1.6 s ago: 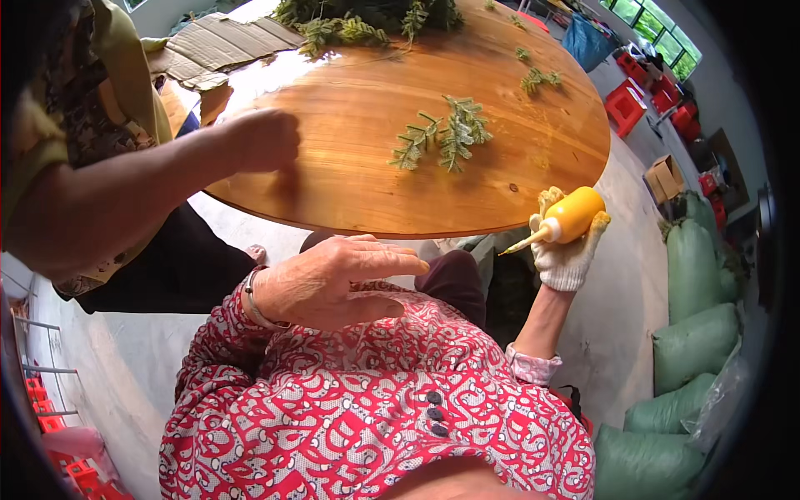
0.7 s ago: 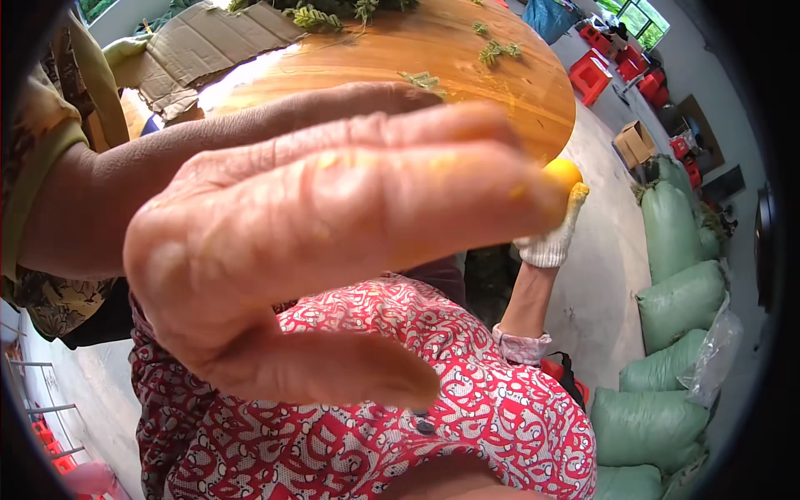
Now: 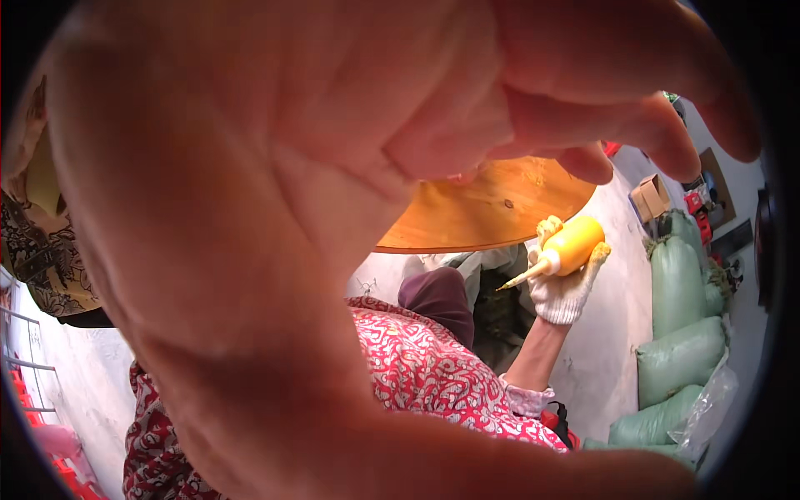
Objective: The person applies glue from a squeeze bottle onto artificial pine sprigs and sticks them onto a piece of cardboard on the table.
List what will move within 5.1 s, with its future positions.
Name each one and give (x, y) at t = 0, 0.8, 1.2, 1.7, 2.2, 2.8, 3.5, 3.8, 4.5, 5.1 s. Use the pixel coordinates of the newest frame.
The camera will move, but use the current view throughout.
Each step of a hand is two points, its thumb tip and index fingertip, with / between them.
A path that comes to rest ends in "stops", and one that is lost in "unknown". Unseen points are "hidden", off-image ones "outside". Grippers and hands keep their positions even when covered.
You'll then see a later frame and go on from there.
yellow squeeze glue bottle: (571, 246) (561, 240) (557, 249) (563, 244) (570, 272) (568, 265) (597, 256) (605, 253) (600, 44) outside
left hand: (480, 377)/(607, 162) (474, 329)/(572, 52) (476, 317)/(551, 73) (459, 341)/(513, 107) (357, 347)/(388, 275) (369, 346)/(402, 297) (442, 344)/(471, 295) (422, 344)/(461, 288) (367, 156)/(370, 118) outside
right hand: (607, 252)/(570, 220) (597, 242)/(563, 214) (594, 252)/(556, 224) (587, 262)/(543, 234) (609, 277)/(571, 244) (605, 272)/(571, 241) (630, 264)/(600, 232) (641, 260)/(616, 227) (653, 44)/(579, 11) outside

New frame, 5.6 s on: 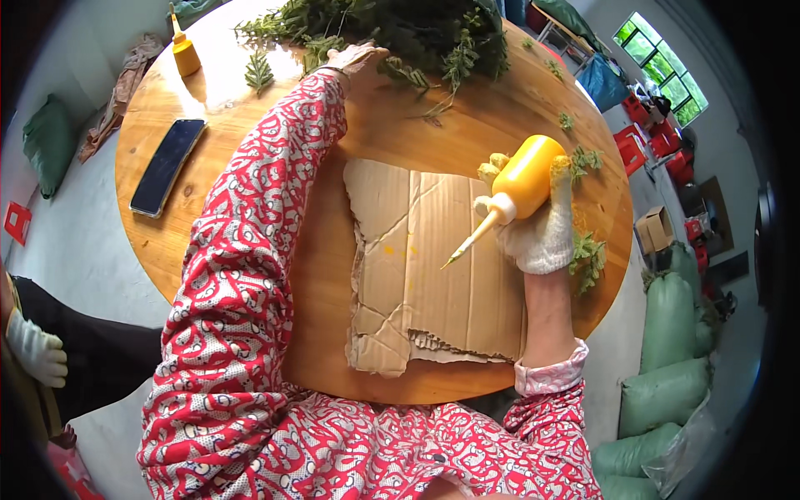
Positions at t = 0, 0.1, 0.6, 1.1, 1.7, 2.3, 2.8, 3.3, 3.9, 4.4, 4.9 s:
yellow squeeze glue bottle: (526, 179) (528, 180) (543, 220) (535, 221) (532, 221) (548, 215) (544, 214) (537, 215) (536, 222) (536, 230) (539, 228)
artificial pine sprig: (402, 71) (401, 73) (365, 127) (356, 181) (357, 180) (378, 154) (402, 184) (409, 300) (225, 332) (432, 320) (446, 338)
left hand: (380, 82)/(383, 56) (379, 83)/(381, 59) (334, 141)/(320, 127) (333, 213)/(313, 211) (346, 194)/(345, 173) (362, 178)/(355, 178) (377, 195)/(372, 189) (387, 321)/(391, 305) (207, 359)/(206, 339) (415, 335)/(417, 320) (429, 338)/(444, 320)
right hand: (566, 169)/(518, 153) (565, 168)/(519, 155) (587, 214)/(538, 191) (574, 215)/(532, 192) (573, 214)/(534, 192) (581, 209)/(546, 191) (581, 212)/(540, 191) (573, 211)/(539, 191) (569, 205)/(545, 198) (567, 218)/(533, 207) (574, 217)/(534, 207)

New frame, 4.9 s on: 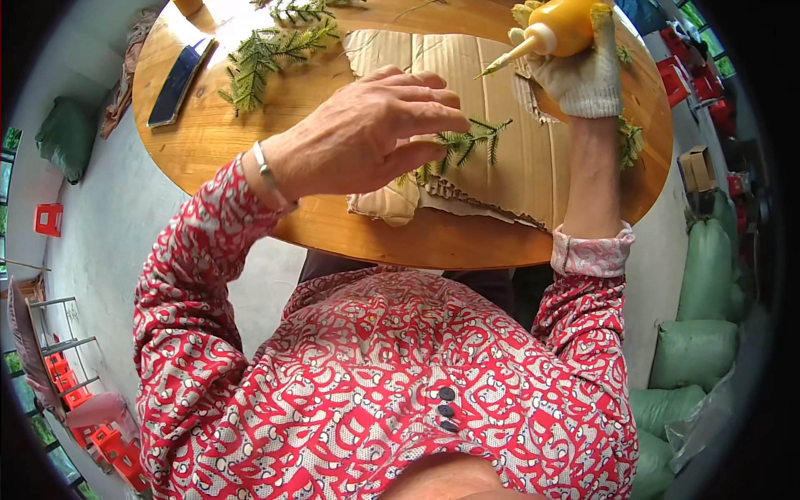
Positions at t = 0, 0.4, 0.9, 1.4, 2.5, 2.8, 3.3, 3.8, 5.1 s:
yellow squeeze glue bottle: (564, 26) (560, 23) (553, 20) (543, 15) (544, 34) (555, 33) (558, 27) (574, 22) (596, 29)
artificial pine sprig: (460, 146) (450, 104) (432, 133) (441, 123) (450, 135) (451, 134) (454, 131) (458, 125) (466, 119)
left hand: (435, 146)/(453, 117) (430, 138)/(434, 113) (426, 112)/(429, 77) (417, 146)/(442, 97) (416, 151)/(450, 92) (413, 150)/(448, 94) (421, 147)/(452, 89) (433, 144)/(460, 82) (441, 144)/(469, 78)
right hand: (603, 12)/(551, 2) (607, 13)/(549, 1) outside outside (573, 5)/outside (582, 1)/outside outside outside (616, 10)/(600, 8)

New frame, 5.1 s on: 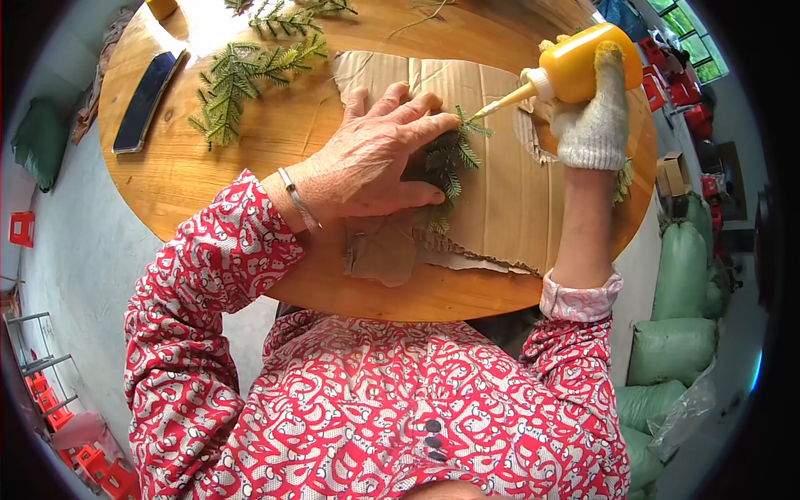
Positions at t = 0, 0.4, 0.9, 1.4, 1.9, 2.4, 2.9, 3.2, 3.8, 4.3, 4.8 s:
yellow squeeze glue bottle: (584, 65) (605, 65) (604, 39) (595, 47) (594, 49) (601, 57) (589, 56) (588, 58) (555, 55) (528, 69) (531, 71)
artificial pine sprig: (448, 160) (443, 151) (520, 152) (529, 179) stops
artificial pine sprig: (288, 59) (288, 59) (288, 59) (302, 53) (277, 14) (344, 6) (428, 144) (428, 152) (426, 164) (425, 173) (429, 170)
left hand: (423, 192)/(453, 123) (432, 186)/(464, 129) (473, 164)/(485, 114) (270, 66)/(269, 59) (237, 27)/(236, 11) (313, 16)/outside (404, 205)/(438, 190) (416, 171)/(433, 121) (404, 198)/(421, 129) (395, 204)/(424, 136) unknown
right hand: (608, 47)/(588, 41) (638, 55)/(618, 48) (642, 29)/(617, 24) (626, 34)/(597, 22) (625, 34)/(599, 27) (630, 46)/(608, 40) (617, 39)/(594, 36) (614, 48)/(585, 37) (589, 28)/(557, 20) (558, 37)/(537, 23) (561, 42)/(540, 29)

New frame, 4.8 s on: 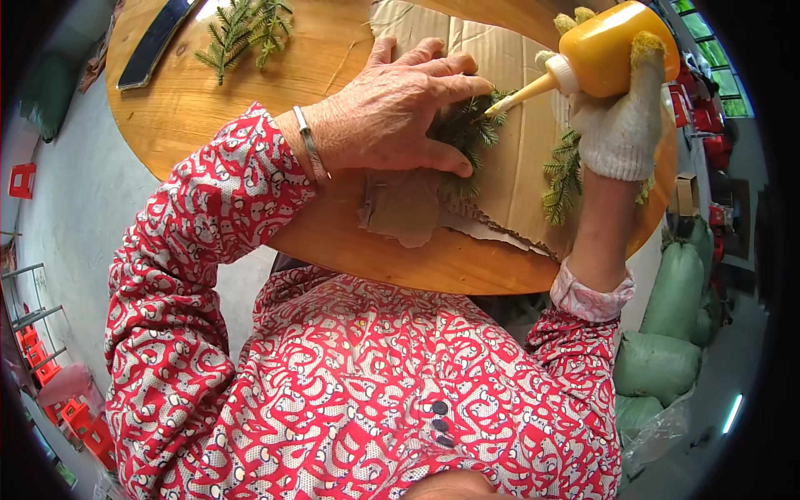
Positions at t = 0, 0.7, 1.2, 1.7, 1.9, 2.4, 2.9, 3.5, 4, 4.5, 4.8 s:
yellow squeeze glue bottle: (610, 52) (631, 56) (638, 53) (645, 54) (645, 55) (647, 58) (662, 63) (661, 54) (656, 45) (649, 45) (650, 46)
artificial pine sprig: (477, 128) (491, 123) (500, 114) (504, 110) (506, 109) (510, 105) (510, 91) (561, 112) (556, 142) stops
artificial pine sprig: (269, 29) (269, 29) (269, 29) (269, 29) (269, 29) (269, 29) (269, 29) (269, 29) (269, 29) (288, 22) outside
right hand: (648, 35)/(621, 17) (664, 50)/(638, 33) (662, 35)/(635, 18) (676, 46)/(646, 29) (673, 44)/(645, 28) (676, 50)/(646, 34) (689, 54)/(660, 40) (692, 51)/(660, 36) (686, 41)/(663, 33) (682, 40)/(652, 24) (682, 41)/(652, 26)

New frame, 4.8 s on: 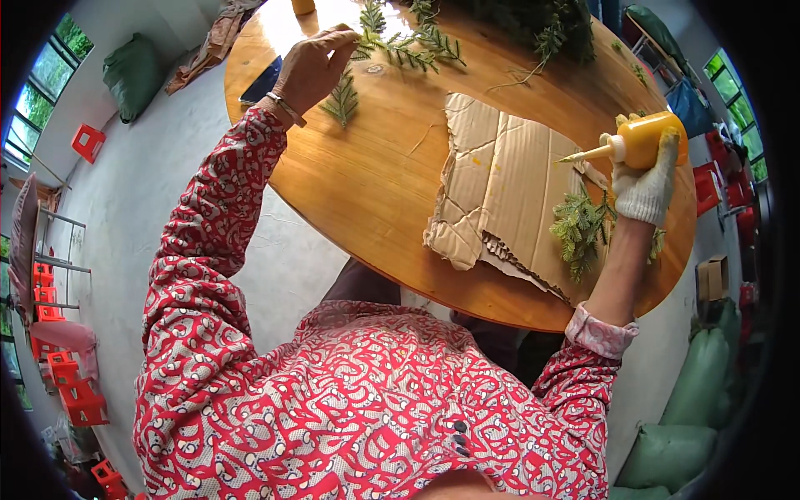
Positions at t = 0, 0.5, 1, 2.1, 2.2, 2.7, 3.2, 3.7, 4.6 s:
yellow squeeze glue bottle: (645, 141) (645, 143) (645, 143) (625, 142) (622, 142) (601, 150) (614, 149) (615, 146) (631, 144)
artificial pine sprig: (362, 45) (491, 65) (531, 198) (520, 201) (519, 200) (515, 207) (520, 208) (525, 205) (533, 198)
left hand: (350, 47)/(360, 39) (472, 49)/(474, 44) (512, 215)/(533, 211) (508, 217)/(520, 178) (508, 217)/(519, 177) (510, 223)/(522, 182) (512, 222)/(526, 182) unknown
right hand: (668, 134)/(651, 122) (664, 136)/(651, 129) (665, 136)/(648, 128) (652, 132)/(627, 115) (648, 131)/(622, 113) (626, 131)/(610, 118) (633, 132)/(618, 123) (635, 129)/(619, 119) (648, 139)/(638, 127)

